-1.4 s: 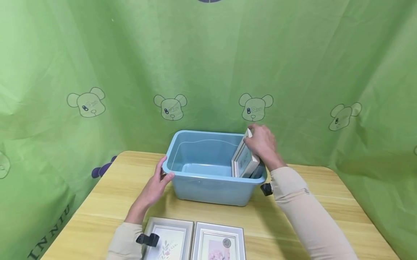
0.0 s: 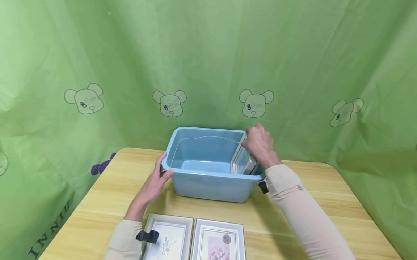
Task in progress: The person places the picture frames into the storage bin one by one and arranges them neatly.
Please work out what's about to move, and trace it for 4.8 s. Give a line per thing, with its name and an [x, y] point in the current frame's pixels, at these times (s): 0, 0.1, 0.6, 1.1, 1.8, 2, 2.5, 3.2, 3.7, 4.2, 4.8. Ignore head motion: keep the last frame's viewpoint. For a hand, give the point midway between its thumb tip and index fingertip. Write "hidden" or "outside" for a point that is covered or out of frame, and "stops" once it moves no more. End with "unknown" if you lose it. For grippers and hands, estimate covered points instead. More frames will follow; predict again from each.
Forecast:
right hand: [255, 138] [255, 138] [255, 141] [256, 141] [251, 144] [248, 146] [244, 153] [243, 166] [240, 178] [239, 185] [232, 197]

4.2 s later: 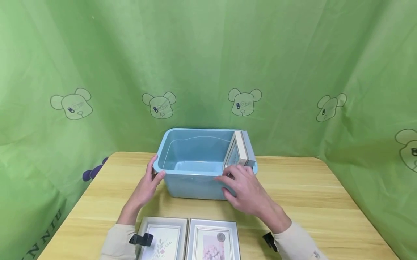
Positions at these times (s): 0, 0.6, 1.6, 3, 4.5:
white picture frame with pink flower print: [214, 247] [214, 247] [214, 247] [217, 247] [225, 250]
right hand: [230, 183] [223, 195] [214, 224] [222, 222] [228, 232]

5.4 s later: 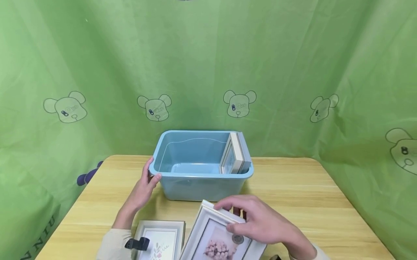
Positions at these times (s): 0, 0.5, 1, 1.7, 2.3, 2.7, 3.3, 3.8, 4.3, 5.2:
white picture frame with pink flower print: [222, 244] [214, 224] [213, 203] [224, 179] [234, 165] [237, 158] [238, 156] [236, 153] [234, 150] [229, 147]
right hand: [231, 216] [242, 195] [253, 183] [272, 170] [280, 162] [281, 157] [278, 152] [272, 146] [268, 141] [256, 134]

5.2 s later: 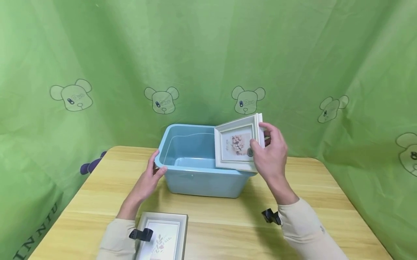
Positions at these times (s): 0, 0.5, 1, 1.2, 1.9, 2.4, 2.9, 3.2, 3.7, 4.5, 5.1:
white picture frame with pink flower print: [238, 144] [236, 145] [234, 143] [232, 143] [232, 144] [231, 145] [231, 147] [231, 148] [229, 150] stops
right hand: [266, 132] [262, 131] [255, 126] [253, 125] [247, 123] [246, 124] [245, 129] [245, 131] [244, 133] [244, 135] [241, 132]

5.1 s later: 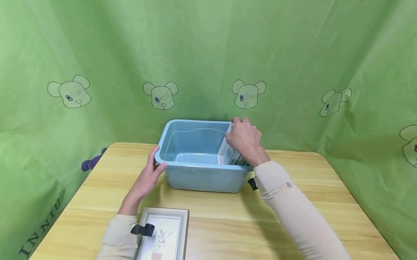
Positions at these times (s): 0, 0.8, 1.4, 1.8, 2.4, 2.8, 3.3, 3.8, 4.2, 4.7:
right hand: [241, 127] [224, 138] [207, 156] [203, 165] [194, 182] [186, 196] [184, 205] [185, 210] [187, 212] [191, 211]

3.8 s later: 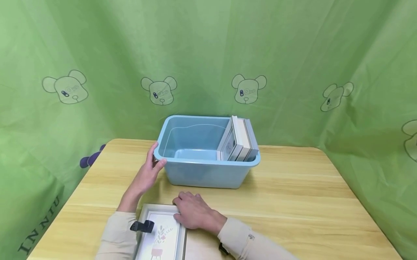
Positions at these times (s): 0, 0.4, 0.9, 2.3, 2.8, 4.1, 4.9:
beige picture frame with potted plant print: [160, 233] [161, 233] [165, 233] [180, 231] [188, 229] [210, 190] [225, 154]
right hand: [185, 207] [187, 209] [190, 208] [204, 202] [212, 197] [244, 164] [266, 140]

